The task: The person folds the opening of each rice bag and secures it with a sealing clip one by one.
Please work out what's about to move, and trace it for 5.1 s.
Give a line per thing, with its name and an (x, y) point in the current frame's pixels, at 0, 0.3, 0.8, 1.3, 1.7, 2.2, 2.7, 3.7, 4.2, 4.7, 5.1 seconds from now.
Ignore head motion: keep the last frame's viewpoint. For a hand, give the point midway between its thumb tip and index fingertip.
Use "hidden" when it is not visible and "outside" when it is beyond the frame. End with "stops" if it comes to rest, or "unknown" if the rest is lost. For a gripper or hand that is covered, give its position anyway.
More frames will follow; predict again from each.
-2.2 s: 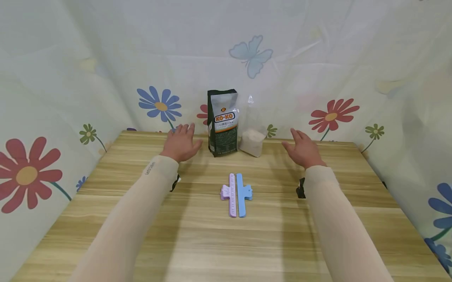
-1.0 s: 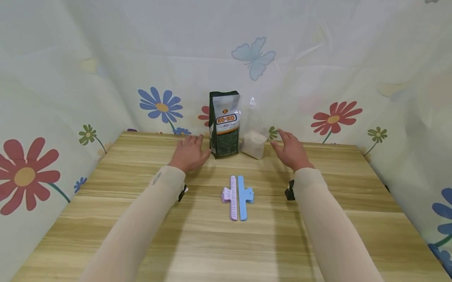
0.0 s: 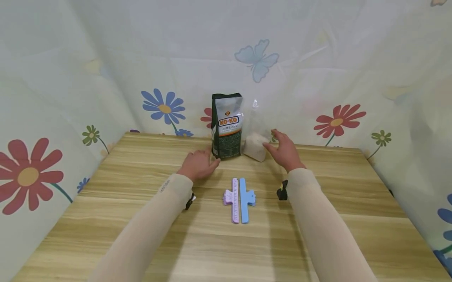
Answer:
small clear bag of rice: (255, 146) (255, 146) (255, 146) (254, 147) (254, 147) (253, 149) (253, 154) (243, 158) (237, 158) (232, 161) (233, 159)
left hand: (211, 154) (215, 156) (218, 158) (227, 154) (231, 150) (234, 146) (235, 145) (231, 144) (226, 142) stops
right hand: (262, 137) (261, 135) (260, 135) (259, 137) (257, 139) (259, 141) (258, 145) (249, 146) (247, 144) (241, 146) (242, 146)

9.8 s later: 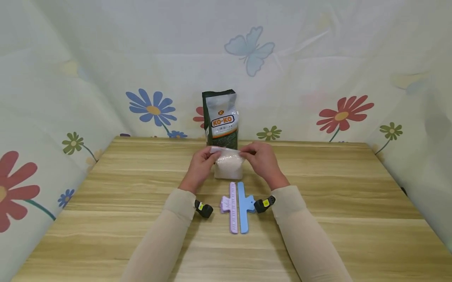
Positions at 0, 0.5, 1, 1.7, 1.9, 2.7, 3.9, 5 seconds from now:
blue sealing clip: (244, 205) (244, 205) (244, 205) (244, 205) (244, 205) (244, 205) (244, 206) (252, 198)
right hand: (235, 153) (237, 152) (241, 151) (245, 157) (246, 162) (245, 180) (245, 198) (247, 190)

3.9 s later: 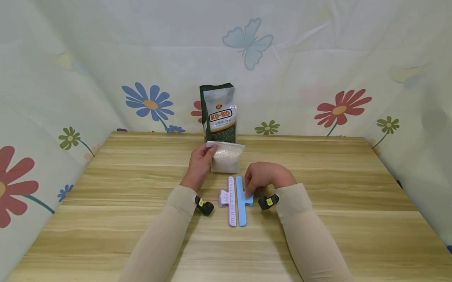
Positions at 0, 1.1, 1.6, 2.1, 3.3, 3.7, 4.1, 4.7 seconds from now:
blue sealing clip: (242, 201) (251, 192) (251, 183) (250, 171) (255, 154) (258, 147) stops
right hand: (243, 192) (245, 185) (243, 176) (242, 165) (251, 153) (255, 148) stops

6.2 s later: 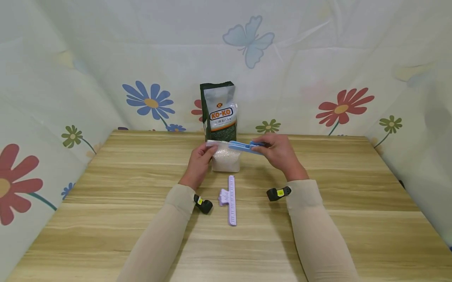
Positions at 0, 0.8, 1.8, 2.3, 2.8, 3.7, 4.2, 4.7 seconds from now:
blue sealing clip: (251, 147) (248, 147) (240, 146) (239, 146) (235, 146) (231, 146) (229, 146) (227, 146)
right hand: (247, 146) (244, 145) (236, 146) (233, 145) (230, 145) (226, 146) (224, 146) (221, 146)

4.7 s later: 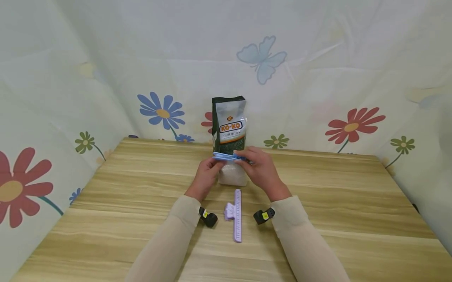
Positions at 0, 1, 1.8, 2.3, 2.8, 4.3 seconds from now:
small clear bag of rice: (232, 173) (231, 173) (234, 172) (233, 171) (234, 170) (281, 164)
blue sealing clip: (236, 157) (233, 157) (236, 156) (236, 155) (236, 154) (284, 144)
left hand: (222, 159) (222, 158) (222, 158) (222, 163) (222, 168) (226, 168)
right hand: (230, 158) (227, 157) (238, 154) (242, 168) (234, 172) (278, 153)

